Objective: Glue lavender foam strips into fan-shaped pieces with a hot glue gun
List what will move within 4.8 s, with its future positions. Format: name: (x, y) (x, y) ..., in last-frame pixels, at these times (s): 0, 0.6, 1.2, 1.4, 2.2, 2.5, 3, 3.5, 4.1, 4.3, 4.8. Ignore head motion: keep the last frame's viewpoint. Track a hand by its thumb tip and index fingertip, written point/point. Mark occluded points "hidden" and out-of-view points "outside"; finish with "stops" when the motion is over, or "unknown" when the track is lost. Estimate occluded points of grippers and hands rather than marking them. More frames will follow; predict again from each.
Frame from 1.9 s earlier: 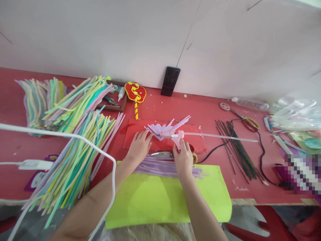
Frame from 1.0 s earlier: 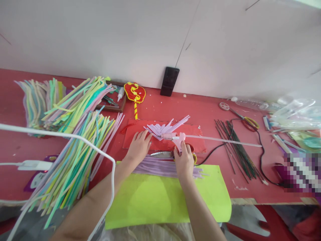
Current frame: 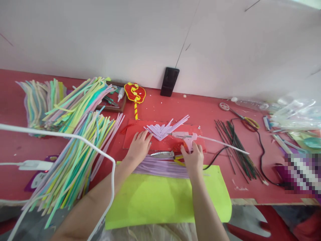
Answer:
pink hot glue gun: (190, 139) (203, 132) (199, 133) stops
right hand: (183, 146)/(189, 142) (196, 141)/(204, 135) (196, 139)/(204, 135) (189, 135)/(185, 131) (165, 141)/(156, 133) (165, 141)/(156, 133) (164, 141)/(156, 133) (161, 139)/(155, 134) stops

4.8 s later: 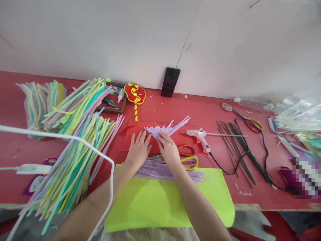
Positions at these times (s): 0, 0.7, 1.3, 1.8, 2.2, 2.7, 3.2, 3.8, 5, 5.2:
right hand: (160, 141)/(155, 136) (160, 141)/(155, 136) (160, 141)/(155, 136) (154, 127)/(154, 127) (152, 132)/(155, 129) (151, 133)/(154, 130) (152, 132)/(154, 130) (151, 133)/(154, 130) (146, 131)/(153, 131) (146, 131)/(153, 131)

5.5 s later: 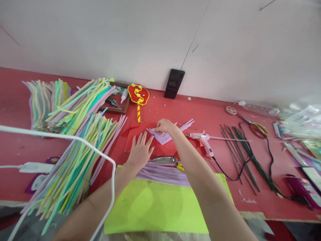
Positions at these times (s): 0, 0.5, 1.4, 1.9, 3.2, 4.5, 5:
left hand: (152, 146)/(152, 136) (152, 147)/(152, 136) (152, 147)/(152, 136) (151, 147)/(153, 136) (150, 142)/(152, 131) (160, 132)/(162, 130) (161, 135)/(162, 131)
right hand: (149, 132)/(156, 133) (150, 131)/(157, 132) (157, 135)/(159, 134) (157, 135)/(159, 134) (187, 136)/(186, 138) (173, 146)/(166, 137) (171, 146)/(165, 140)

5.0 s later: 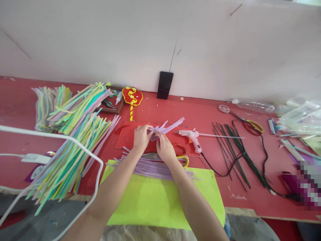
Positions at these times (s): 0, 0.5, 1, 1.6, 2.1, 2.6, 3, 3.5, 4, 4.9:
left hand: (151, 132)/(152, 129) (152, 132)/(153, 129) (151, 131)/(153, 129) (147, 126)/(150, 124) (151, 130)/(155, 126) (150, 133)/(153, 132) (141, 130)/(145, 126) (143, 136)/(150, 128) (146, 138)/(154, 128) (152, 140)/(157, 131)
right hand: (159, 142)/(153, 137) (159, 142)/(153, 137) (159, 143)/(153, 137) (157, 141)/(155, 132) (157, 140)/(156, 133) (160, 139)/(157, 134) (165, 138)/(160, 136) (194, 136)/(196, 133) (194, 139)/(196, 133) (178, 139)/(172, 135)

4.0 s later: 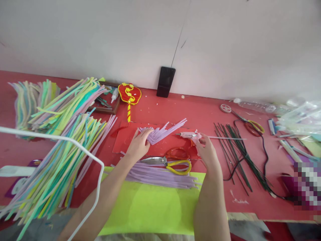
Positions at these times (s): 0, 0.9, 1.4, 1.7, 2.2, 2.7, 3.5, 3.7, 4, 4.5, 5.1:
left hand: (146, 141)/(154, 131) (152, 143)/(158, 134) (153, 143)/(162, 137) (154, 144)/(164, 140) (149, 139)/(155, 132) (149, 141)/(153, 138) (146, 135)/(150, 130) (141, 131)/(143, 124) (152, 142)/(155, 131) stops
right hand: (197, 141)/(198, 135) (181, 142)/(174, 138) (177, 144)/(169, 141) (175, 144)/(167, 141) (171, 145)/(163, 138) (168, 144)/(161, 137) (166, 145)/(158, 137) (166, 144)/(159, 135) (161, 144)/(157, 135) (173, 145)/(166, 132) (172, 148)/(163, 138)

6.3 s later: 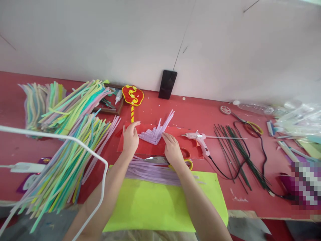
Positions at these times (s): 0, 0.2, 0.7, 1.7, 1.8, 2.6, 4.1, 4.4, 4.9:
left hand: (134, 129)/(141, 123) (137, 131)/(144, 125) (149, 137)/(151, 131) (143, 133)/(144, 134) (142, 133)/(143, 133) (141, 132)/(142, 132) (151, 138)/(155, 131) (156, 144)/(160, 134) (152, 140)/(157, 135)
right hand: (168, 145)/(161, 134) (166, 145)/(159, 132) (171, 145)/(163, 135) (169, 146)/(160, 143) (168, 146)/(159, 144) (168, 146)/(158, 143) (161, 145)/(154, 137) (163, 143)/(157, 137) (164, 143)/(159, 139)

